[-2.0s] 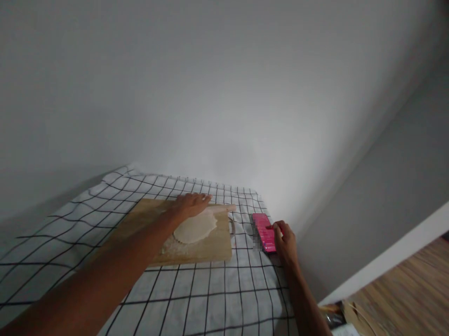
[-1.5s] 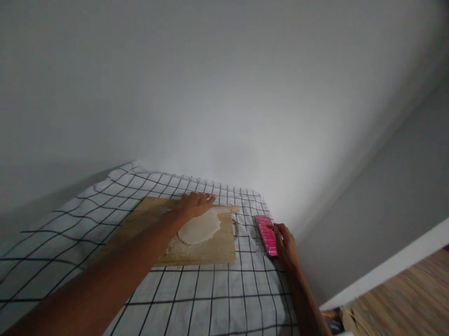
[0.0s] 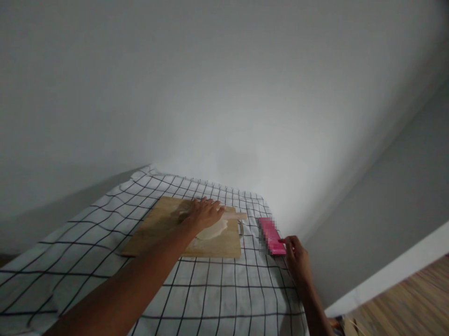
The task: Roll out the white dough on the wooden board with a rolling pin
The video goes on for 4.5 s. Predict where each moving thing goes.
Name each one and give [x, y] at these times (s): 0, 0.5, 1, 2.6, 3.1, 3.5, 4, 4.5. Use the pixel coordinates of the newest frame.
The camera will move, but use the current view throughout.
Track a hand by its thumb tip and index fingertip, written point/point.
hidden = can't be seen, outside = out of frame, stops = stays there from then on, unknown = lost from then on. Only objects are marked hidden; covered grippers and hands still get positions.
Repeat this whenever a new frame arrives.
wooden rolling pin: [213, 215] [213, 216] [212, 217] [210, 211] [212, 213] [211, 220] [210, 233] [215, 213]
left hand: [219, 212]/[221, 208] [219, 212]/[220, 208] [221, 213]/[222, 209] [198, 201]/[201, 201] [205, 206]/[207, 203] unknown
right hand: [286, 239]/[282, 243] [288, 247]/[284, 253] [286, 237]/[282, 240] [231, 202]/[230, 204] [232, 214]/[228, 209] unknown

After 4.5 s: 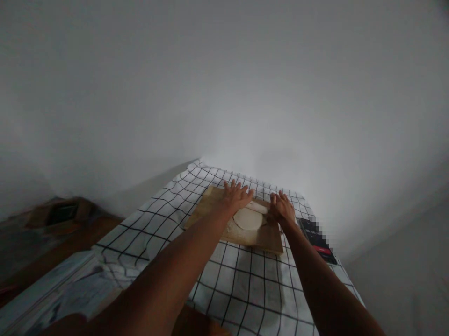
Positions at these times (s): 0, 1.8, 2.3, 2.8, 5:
wooden rolling pin: [254, 205] [252, 226] [255, 207] [254, 202] [257, 205]
left hand: [252, 193]/[248, 190] [244, 216]/[248, 205] [250, 197]/[248, 194] [254, 184]/[247, 185] [257, 188]/[249, 184]

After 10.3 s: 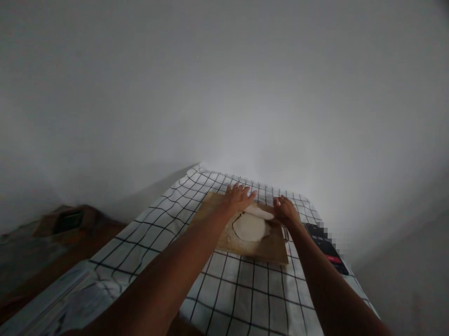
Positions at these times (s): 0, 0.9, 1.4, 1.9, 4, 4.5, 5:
wooden rolling pin: [257, 212] [257, 211] [254, 222] [255, 228] [251, 230] [244, 245] [253, 224]
left hand: [255, 194]/[250, 191] [248, 195]/[245, 196] [244, 215]/[246, 213] [246, 223]/[246, 218] [246, 215]/[249, 210] [236, 241]/[242, 227] [246, 214]/[246, 209]
right hand: [276, 200]/[274, 200] [272, 205]/[268, 203] [276, 229]/[269, 223] unknown

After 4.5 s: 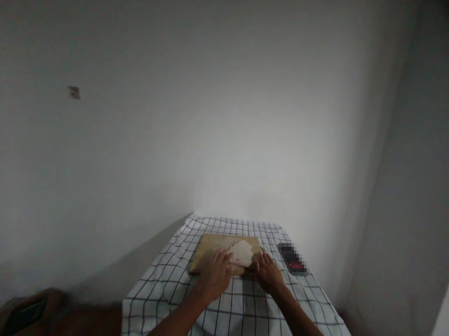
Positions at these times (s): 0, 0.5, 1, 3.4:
wooden rolling pin: [236, 270] [241, 253] [241, 243] [236, 263]
left hand: [229, 267]/[232, 256] [235, 246]/[235, 243] [237, 224]/[233, 229] [242, 256]/[238, 249]
right hand: [257, 266]/[254, 260] [256, 245]/[255, 245] [253, 226]/[253, 228] [244, 264]/[250, 259]

